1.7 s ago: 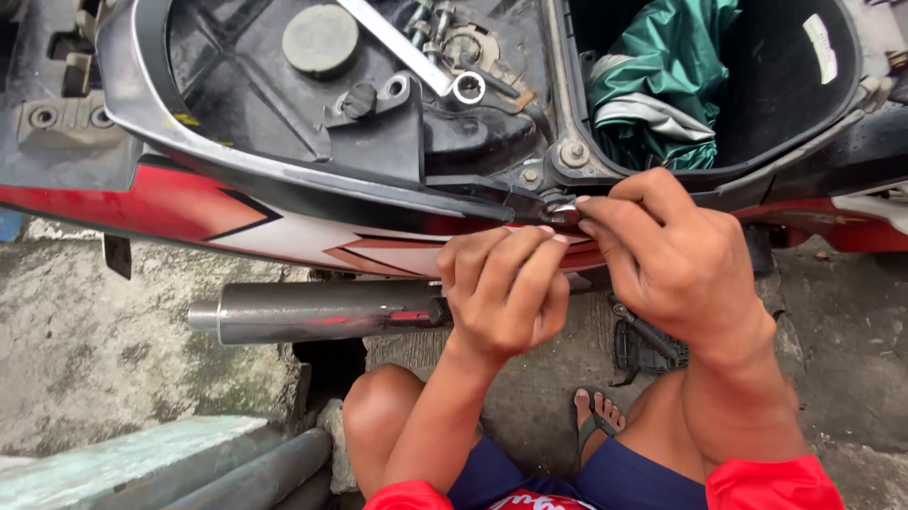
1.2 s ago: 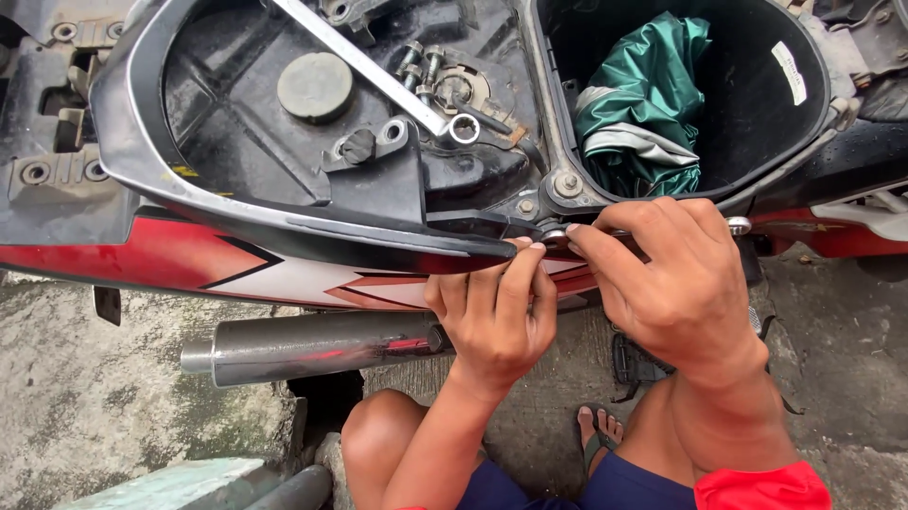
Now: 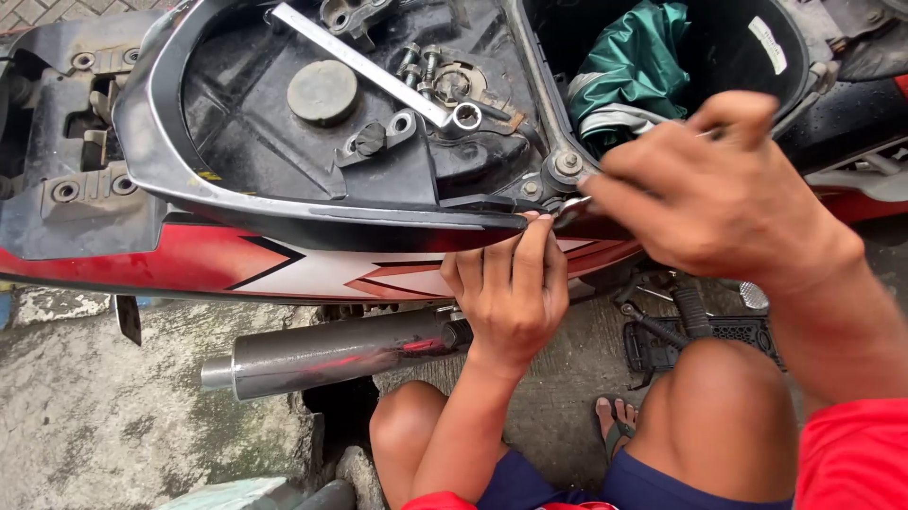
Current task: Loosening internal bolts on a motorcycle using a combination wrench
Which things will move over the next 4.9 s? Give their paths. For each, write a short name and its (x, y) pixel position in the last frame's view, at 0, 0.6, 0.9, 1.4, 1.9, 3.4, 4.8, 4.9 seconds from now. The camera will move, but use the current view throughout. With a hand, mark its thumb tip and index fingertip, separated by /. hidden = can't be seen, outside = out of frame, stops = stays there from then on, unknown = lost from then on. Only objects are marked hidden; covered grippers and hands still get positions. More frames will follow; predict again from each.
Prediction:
small silver combination wrench: (638, 173) (627, 178) (616, 166) (621, 168) (618, 168) (610, 177) hidden hidden
left hand: (538, 226)/(544, 223) (540, 241)/(540, 225) (540, 240)/(541, 225) (545, 238)/(544, 224) (540, 237)/(544, 224) (535, 242)/(538, 230) (543, 256)/(530, 252) (546, 262)/(528, 255)
right hand: (614, 176)/(603, 183) (632, 153)/(657, 137) (628, 134)/(649, 125) (626, 139)/(662, 138) (622, 143)/(651, 130) (745, 43)/(705, 104) (494, 169)/(509, 209) (479, 174)/(508, 212)

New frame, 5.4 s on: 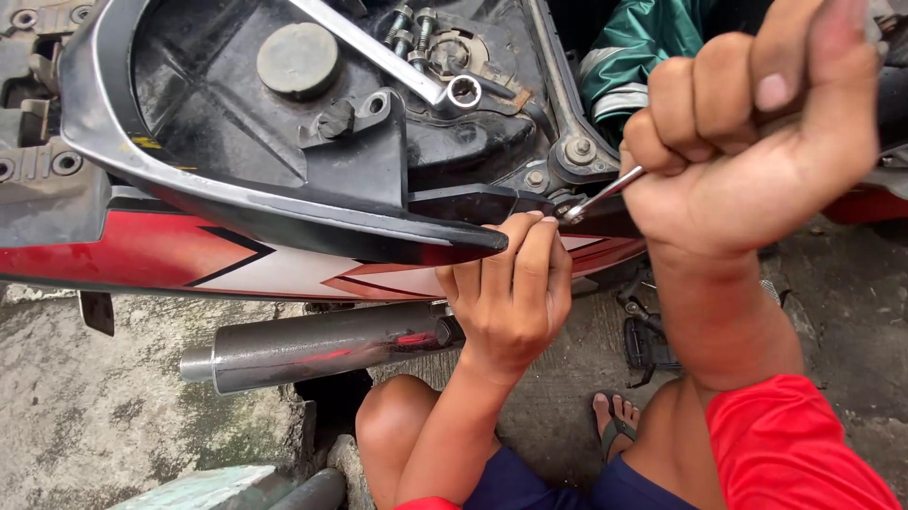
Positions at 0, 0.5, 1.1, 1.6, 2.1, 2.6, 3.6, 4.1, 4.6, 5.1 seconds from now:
small silver combination wrench: (631, 176) (626, 188) (649, 184) (676, 180) (640, 185) (533, 170) (693, 161) (666, 167) (650, 165) (524, 205)
left hand: (542, 226)/(551, 223) (543, 222)/(552, 222) (551, 227)/(549, 223) (549, 230)/(551, 228) (563, 229)/(554, 224) (554, 252)/(544, 238) (553, 228)/(554, 227) (572, 225)/(554, 225) (571, 221)/(555, 226) (556, 230)/(548, 228)
right hand: (855, 19)/(771, 98) (834, 89)/(751, 146) (633, 97)/(603, 118) (883, 27)/(767, 85) (819, 83)/(739, 111) (533, 181)/(482, 181) (790, 97)/(789, 101) (729, 118)/(738, 120) (672, 139)/(692, 117) (565, 201)/(552, 200)

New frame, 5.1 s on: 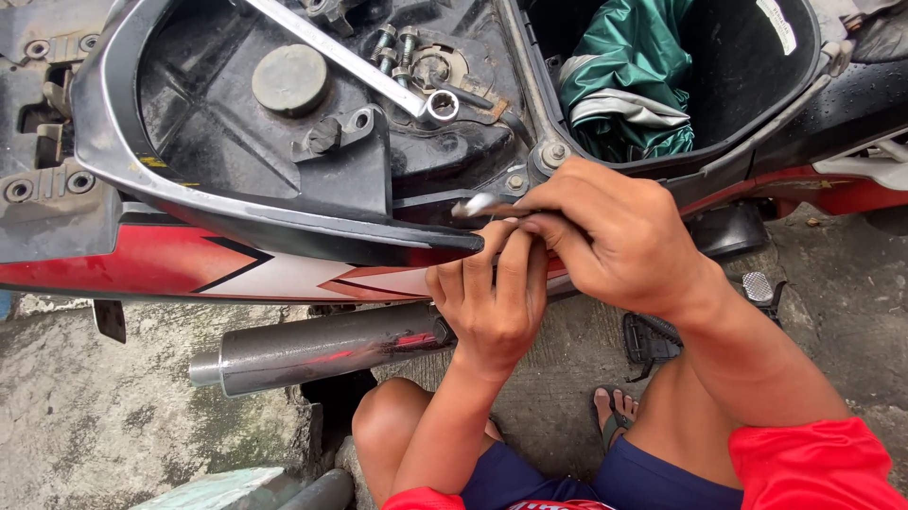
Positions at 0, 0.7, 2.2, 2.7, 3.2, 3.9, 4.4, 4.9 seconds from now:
small silver combination wrench: (499, 210) (654, 187) (626, 162) (676, 166) (712, 146) (637, 187) (584, 183) (646, 164)
left hand: (533, 231)/(525, 230) (543, 225)/(531, 228) (541, 219)/(535, 227) (539, 224)/(529, 229) (534, 226)/(546, 214) (535, 223)/(533, 222) (541, 227)/(533, 228) (543, 224)/(534, 229)
right hand: (537, 205)/(526, 204) (602, 206)/(601, 195) (633, 147)/(655, 133) (618, 174)/(619, 168) (671, 146)/(676, 144) (626, 194)/(624, 183) (550, 199)/(554, 198) (666, 134)/(657, 147)

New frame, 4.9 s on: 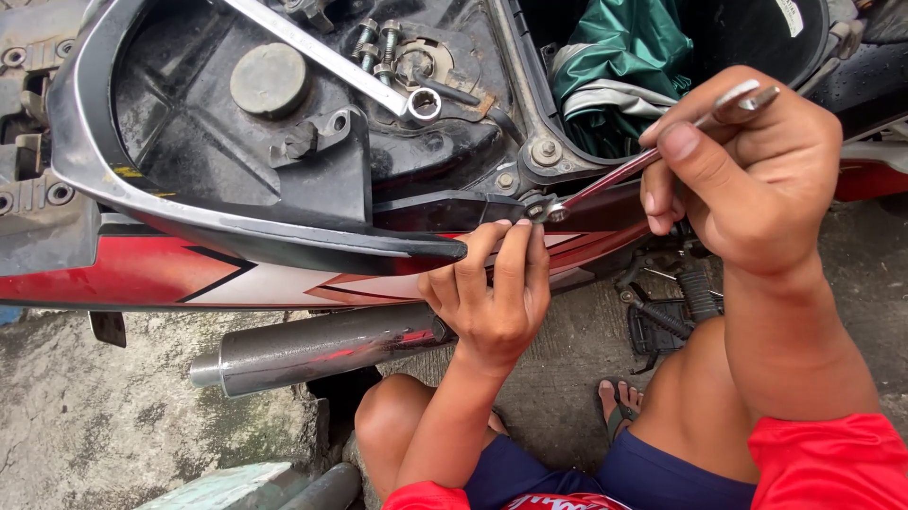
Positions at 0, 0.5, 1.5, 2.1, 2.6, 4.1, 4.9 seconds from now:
small silver combination wrench: (641, 160) (627, 171) (645, 158) (632, 187) (613, 168) (634, 281) (568, 255)
left hand: (536, 223)/(527, 228) (535, 221)/(522, 227) (547, 226)/(521, 226) (546, 221)/(529, 224) (543, 220)/(528, 222) (535, 244)/(532, 237) (528, 233)/(544, 220)
right hand: (661, 128)/(652, 142) (635, 155)/(635, 157) (667, 131)/(638, 147) (659, 170)/(648, 179) (596, 154)/(627, 140) (633, 279)/(603, 261) (588, 268)/(563, 281)

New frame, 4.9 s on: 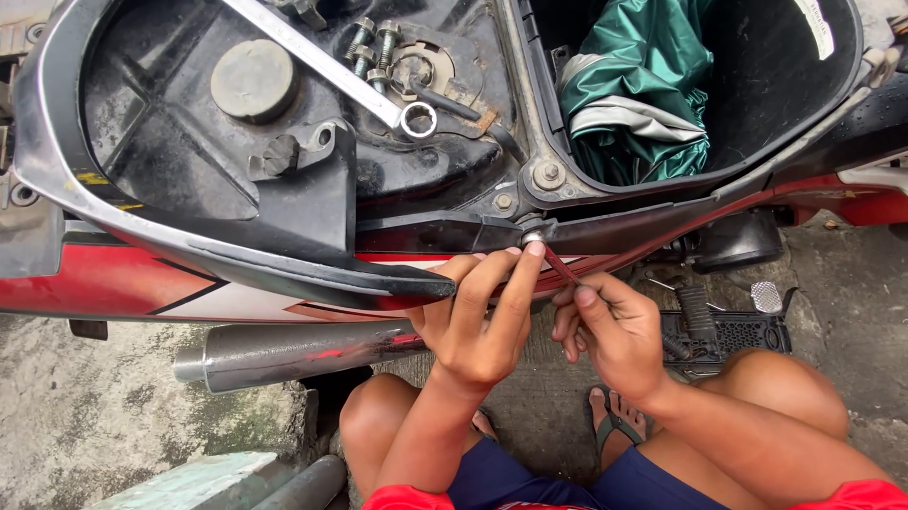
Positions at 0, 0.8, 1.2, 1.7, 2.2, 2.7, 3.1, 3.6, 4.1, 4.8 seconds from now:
small silver combination wrench: (566, 275) (624, 238) (642, 210) (604, 246) (560, 267) (562, 242) (587, 269) (555, 267) (550, 262) (586, 323)
left hand: (523, 266)/(541, 249) (543, 249)/(514, 257) (542, 252)/(516, 253) (506, 285)/(498, 272) (514, 278)/(513, 262) (504, 274)/(507, 262) (508, 275)/(506, 259) (516, 278)/(516, 257) (514, 280)/(514, 258) (517, 271)/(514, 256)
right hand: (586, 291)/(559, 302) (642, 232)/(656, 238) (693, 192)/(690, 192) (602, 259)/(555, 250) (564, 262)/(547, 275) (589, 245)/(608, 269) (597, 275)/(604, 253) (560, 267)/(562, 244) (559, 261)/(561, 240) (565, 276)/(574, 249)

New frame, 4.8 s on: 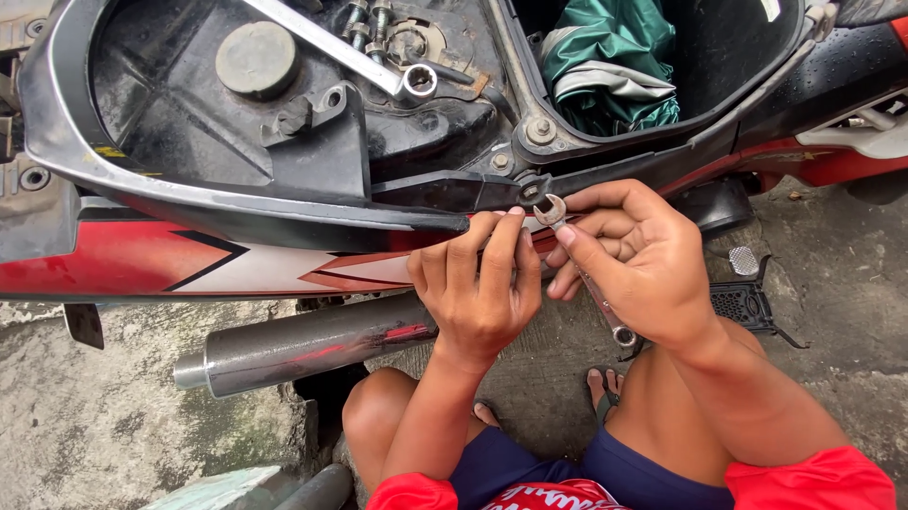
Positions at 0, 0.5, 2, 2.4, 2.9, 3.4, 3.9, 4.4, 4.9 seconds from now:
small silver combination wrench: (586, 275) (568, 259) (560, 233) (558, 233) (564, 244) (576, 264) (574, 265) (572, 260) (587, 262)
left hand: (519, 227)/(516, 213) (520, 226)/(516, 216) (585, 250)/(603, 270) (581, 251)/(592, 232) (574, 247)/(596, 249) (571, 246)/(601, 243) (567, 250)/(604, 246) (562, 248)/(604, 251) (565, 242)/(606, 249)
right hand: (562, 233)/(568, 208) (551, 227)/(558, 205) (592, 258)/(550, 198) (590, 255)/(541, 208) (590, 268)/(575, 240) (579, 296)/(595, 267) (575, 338)/(618, 320) (610, 346)/(612, 327) (614, 327)/(632, 309)

